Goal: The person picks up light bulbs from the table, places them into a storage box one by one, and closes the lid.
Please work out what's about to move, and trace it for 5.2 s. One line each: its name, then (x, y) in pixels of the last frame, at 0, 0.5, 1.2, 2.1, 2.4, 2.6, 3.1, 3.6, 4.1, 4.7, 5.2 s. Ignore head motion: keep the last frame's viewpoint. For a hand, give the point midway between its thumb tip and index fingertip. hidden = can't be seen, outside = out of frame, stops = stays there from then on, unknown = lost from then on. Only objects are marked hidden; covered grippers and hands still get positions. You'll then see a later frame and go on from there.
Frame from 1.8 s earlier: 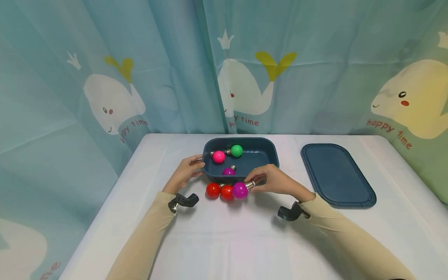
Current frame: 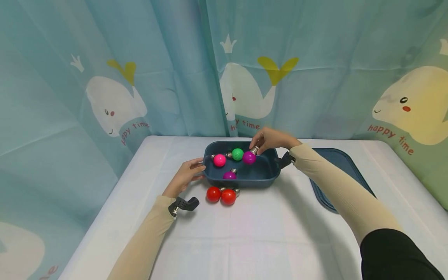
purple light bulb: (250, 158) (245, 165) (242, 167) stops
right hand: (254, 152) (249, 159) (247, 163) (249, 153) (249, 164) (247, 176) (240, 194) (235, 196) (234, 199) (232, 201) (237, 202)

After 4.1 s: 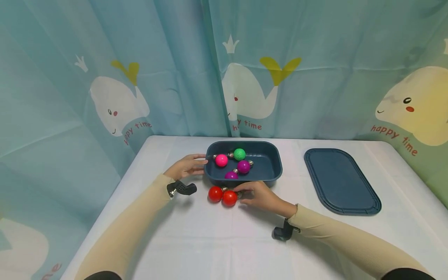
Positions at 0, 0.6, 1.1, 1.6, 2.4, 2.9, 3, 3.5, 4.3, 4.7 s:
red light bulb: (230, 198) (228, 199) (232, 202) (243, 199) (265, 171) (264, 165) (264, 167) (260, 173) (252, 175) (253, 175)
right hand: (236, 198) (233, 201) (239, 202) (251, 199) (274, 169) (270, 162) (269, 163) (263, 168) (257, 173) (257, 172)

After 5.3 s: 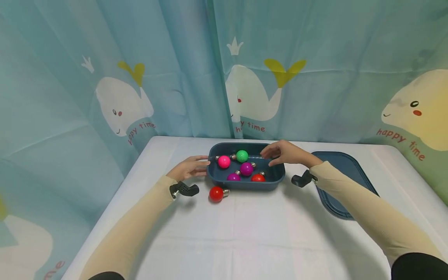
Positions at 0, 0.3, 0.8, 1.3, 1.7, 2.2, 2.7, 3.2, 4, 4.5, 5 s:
red light bulb: (217, 194) (217, 194) (217, 194) (217, 194) (217, 194) (217, 194) (215, 193) (213, 200) (222, 203) (237, 205) (256, 190)
right hand: (265, 161) (265, 159) (256, 169) (237, 190) (230, 195) (226, 196) (222, 197) (218, 200) (229, 204) (244, 203) (265, 188)

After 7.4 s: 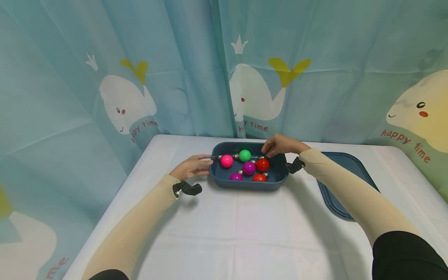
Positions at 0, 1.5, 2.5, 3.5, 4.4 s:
left hand: (212, 161) (239, 148) (310, 171) (322, 177) (316, 176)
right hand: (265, 155) (311, 152) (377, 168) (380, 180) (374, 185)

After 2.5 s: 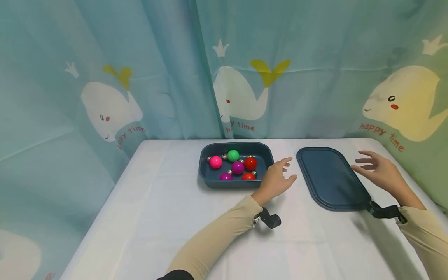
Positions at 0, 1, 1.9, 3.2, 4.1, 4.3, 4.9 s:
dark blue box lid: (333, 178) (333, 178) (328, 176) (321, 139) (292, 115) (287, 114) (272, 132)
left hand: (295, 167) (306, 172) (301, 171) (282, 145) (263, 135) (260, 136) (229, 132)
right hand: (356, 160) (360, 171) (355, 176) (351, 131) (329, 131) (326, 133) (314, 133)

